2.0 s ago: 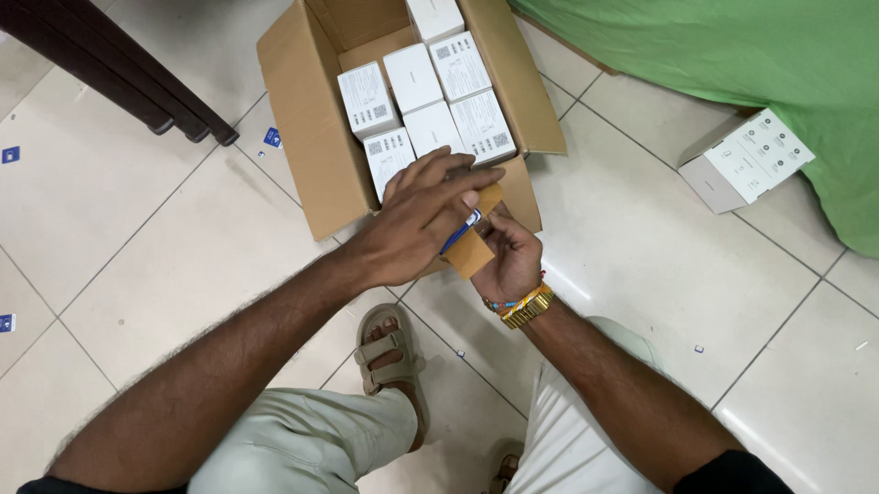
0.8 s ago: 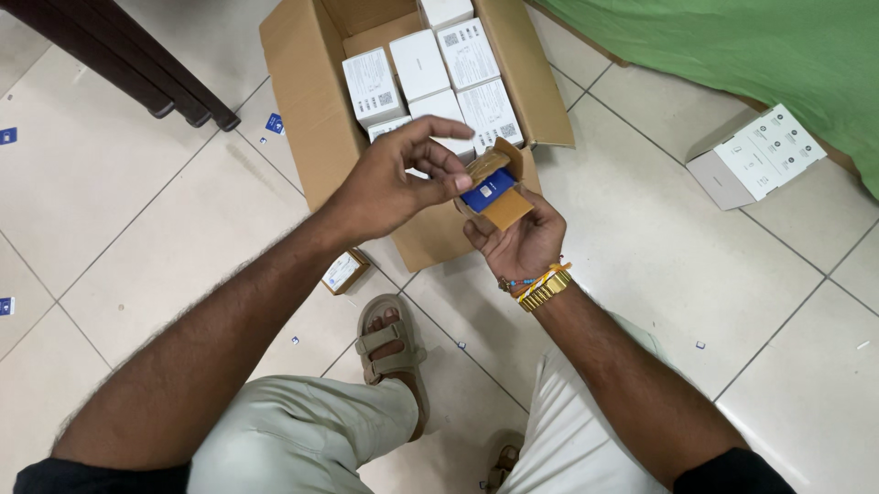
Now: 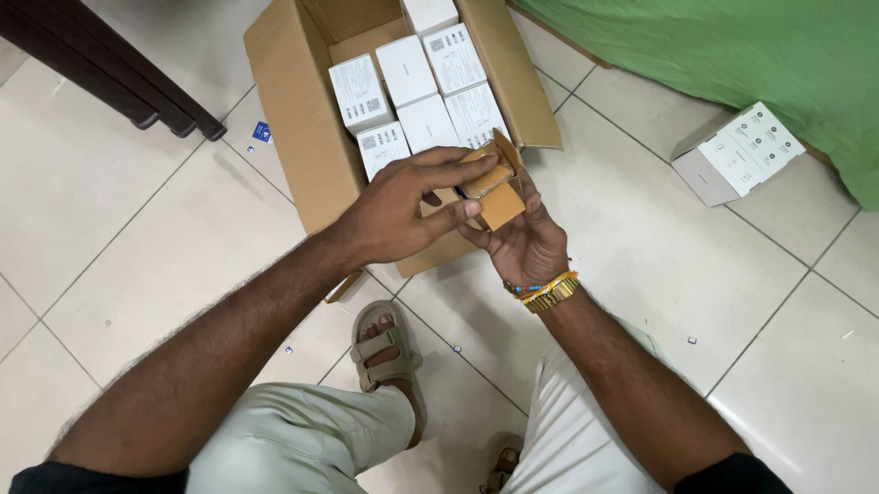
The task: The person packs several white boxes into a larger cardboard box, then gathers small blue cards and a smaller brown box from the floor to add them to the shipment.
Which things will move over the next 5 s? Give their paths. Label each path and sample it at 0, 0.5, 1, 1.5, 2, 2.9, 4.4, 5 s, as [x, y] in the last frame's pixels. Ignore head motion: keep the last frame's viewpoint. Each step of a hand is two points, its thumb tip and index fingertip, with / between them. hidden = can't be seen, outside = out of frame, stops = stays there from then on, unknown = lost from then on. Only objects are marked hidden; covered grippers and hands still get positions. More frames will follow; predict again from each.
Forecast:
large open cardboard box: [404, 103] [404, 103] [404, 103] [404, 103] [404, 103] [431, 96] [454, 130] [454, 130]
white product box: [738, 154] [738, 154] [738, 154] [738, 154] [738, 154] [738, 154] [699, 4] [399, 118]
small brown taped box: [492, 189] [492, 190] [485, 205] [472, 225] [429, 245] [350, 171] [439, 151] [343, 175]
left hand: [478, 210]/[495, 157] [494, 197]/[495, 160] [481, 222]/[499, 180] [461, 254]/[479, 199] [422, 255]/[405, 216] [355, 179]/[327, 147] [437, 135]/[440, 123] [335, 138]/[352, 138]
right hand: [539, 192]/[493, 159] [509, 198]/[497, 161] [504, 205]/[487, 166] [504, 198]/[463, 197] [466, 225]/[428, 226] [560, 213]/[532, 202] [692, 5]/[714, 18] [386, 70]/[419, 99]

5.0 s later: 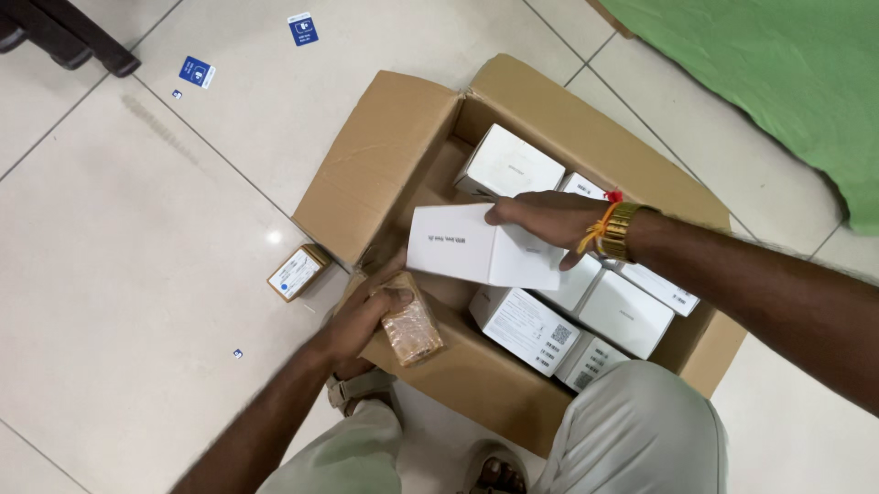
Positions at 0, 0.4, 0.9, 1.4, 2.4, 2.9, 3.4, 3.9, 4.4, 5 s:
white product box: [481, 247] [447, 208] [479, 214] [481, 209] [459, 204] stops
small brown taped box: [408, 318] [452, 277] [468, 296] [467, 273] [466, 256] stops
small brown box with white label: [298, 272] [298, 272] [298, 272] [298, 272] [286, 272] [468, 286] [465, 293] [458, 285] [457, 281] [441, 282]
left hand: [406, 288]/[405, 250] [439, 241]/[458, 255] [476, 275]/[472, 262] [445, 249]/[447, 254] [293, 294]/[267, 248] [459, 296]/[488, 288] [462, 295]/[485, 280] [453, 274]/[451, 266] [443, 270]/[437, 242] [356, 253]/[359, 240]
right hand: [491, 217]/[507, 222] [475, 223]/[493, 163] [492, 265]/[494, 205] [492, 251]/[496, 197] [491, 240]/[487, 195] [500, 264]/[492, 195] [490, 265]/[488, 198] [497, 274]/[486, 198] [498, 274]/[481, 196] [451, 258]/[448, 172]

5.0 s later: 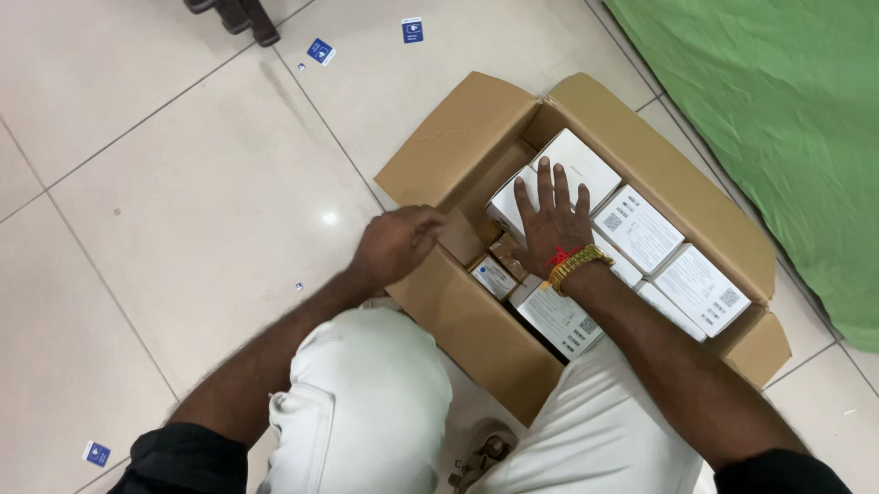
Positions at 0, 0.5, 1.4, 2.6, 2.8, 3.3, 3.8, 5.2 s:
small brown box with white label: hidden outside outside [417, 64] [423, 88] [425, 63] [614, 189] [509, 252]
small blue card: [321, 52] [321, 52] [387, 21] [395, 70] [397, 78] [460, 110] [566, 164] [498, 272]
small blue card: [412, 30] [412, 30] [395, 31] [395, 79] [395, 89] [457, 120] [562, 172] [498, 272]
left hand: [438, 229]/[440, 219] [316, 91]/[313, 79] [386, 26]/outside [391, 59]/[414, 9] [394, 84]/[432, 27] [402, 62]/[427, 27] [564, 166]/[645, 139] [498, 242]/[475, 254]
right hand: [512, 252]/[523, 176] [479, 220]/[496, 150] [480, 217]/[494, 163] [481, 204]/[498, 149] [476, 206]/[496, 148] [485, 214]/[506, 145] [644, 139]/[612, 141] [521, 274]/[556, 235]

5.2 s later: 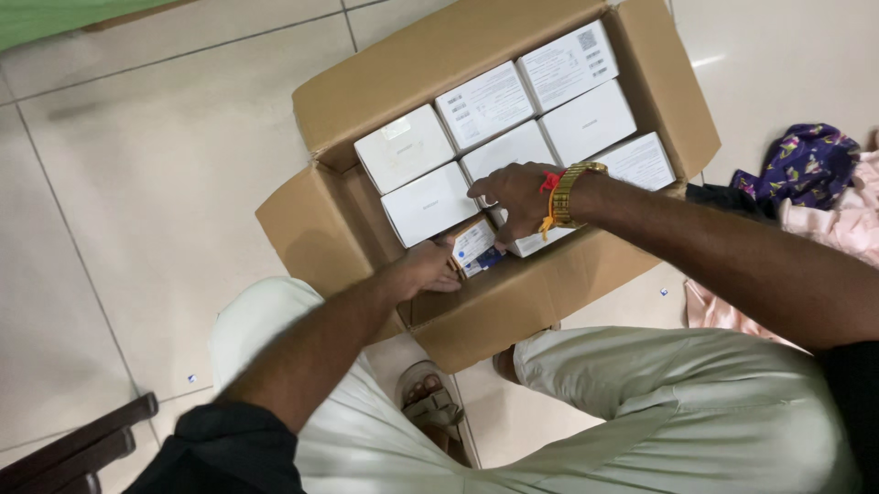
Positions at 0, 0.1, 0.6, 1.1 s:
large open cardboard box: [492, 178] [492, 178] [442, 205] [471, 210]
small brown box with white label: [470, 242] [469, 241] [457, 259] [457, 259]
left hand: [454, 244]/[454, 268] [460, 242]/[458, 269] [325, 271]/[278, 256] [377, 221]/[354, 187]
right hand: [503, 251]/[475, 194] [510, 238]/[490, 182] [619, 208]/[658, 178] [640, 270]/[666, 243]

